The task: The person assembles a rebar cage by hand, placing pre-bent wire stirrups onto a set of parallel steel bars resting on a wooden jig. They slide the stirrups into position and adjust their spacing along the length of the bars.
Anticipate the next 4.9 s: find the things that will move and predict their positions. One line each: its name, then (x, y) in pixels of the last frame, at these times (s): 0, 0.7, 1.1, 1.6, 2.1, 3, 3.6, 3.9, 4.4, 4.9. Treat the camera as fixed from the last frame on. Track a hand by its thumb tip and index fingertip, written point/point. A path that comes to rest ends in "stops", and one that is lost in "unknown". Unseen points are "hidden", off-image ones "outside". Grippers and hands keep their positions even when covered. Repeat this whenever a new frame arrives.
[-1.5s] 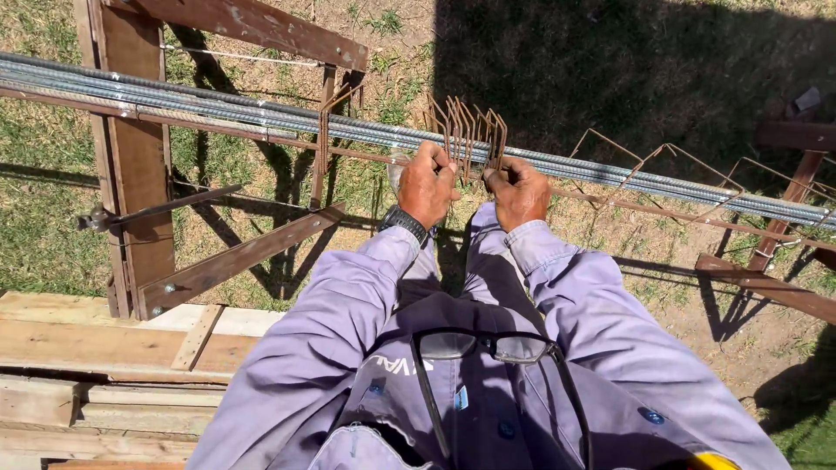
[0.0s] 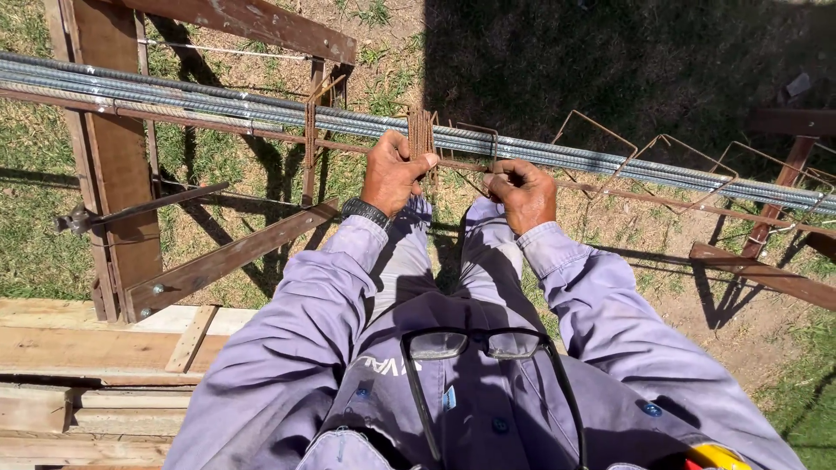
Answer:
bunch of rusty wire stirrups: (421, 141) (387, 137) (372, 123) (342, 117) (343, 118) (331, 110) (322, 118) (285, 110) (221, 96) (182, 100)
bent wire stirrup: (481, 154) (496, 136) stops
bent wire stirrup: hidden hidden (403, 126) (392, 126) (374, 111) (366, 111) stops
small cluster of wire stirrups: (319, 114) (319, 114) (319, 114) (319, 114) (319, 114) (294, 104) (313, 117) (283, 118) (207, 102) (176, 103)
left hand: (434, 154)/(408, 150) (398, 151)/(378, 147) (382, 146)/(363, 143) (349, 138)/(332, 140) (348, 143)/(329, 141) (303, 171)/(302, 179) (309, 154)/(296, 148) (271, 151)/(259, 129) (218, 146)/(201, 130) (199, 136)/(175, 121)
right hand: (485, 178)/(491, 170) (430, 161)/(437, 156) (404, 136)/(405, 140) (390, 137)/(391, 142) (360, 139)/(363, 137) (312, 135)/(323, 127) (307, 137)/(316, 133) (269, 128)/(279, 126) (207, 124)/(219, 120) (187, 112)/(198, 114)

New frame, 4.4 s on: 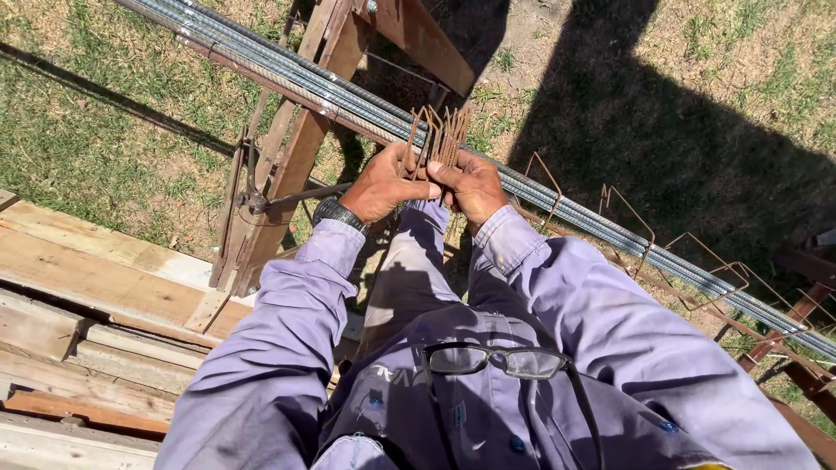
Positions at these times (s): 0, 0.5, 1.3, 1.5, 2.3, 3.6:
bunch of rusty wire stirrups: (448, 148) (416, 141) (388, 138) (379, 135) (365, 124) (348, 110)
small cluster of wire stirrups: (418, 141) (394, 134) hidden hidden hidden hidden
left hand: (436, 193)/(417, 169) (426, 181)/(405, 159) (397, 164)/(371, 147) (394, 162)/(369, 147) (376, 156)/(349, 142) (355, 145)/(335, 122)
right hand: (428, 169)/(432, 164) (413, 152)/(412, 151) (443, 172)/(444, 174) (444, 171)/(449, 180) (430, 149)/(438, 138) (427, 139)/(443, 116)

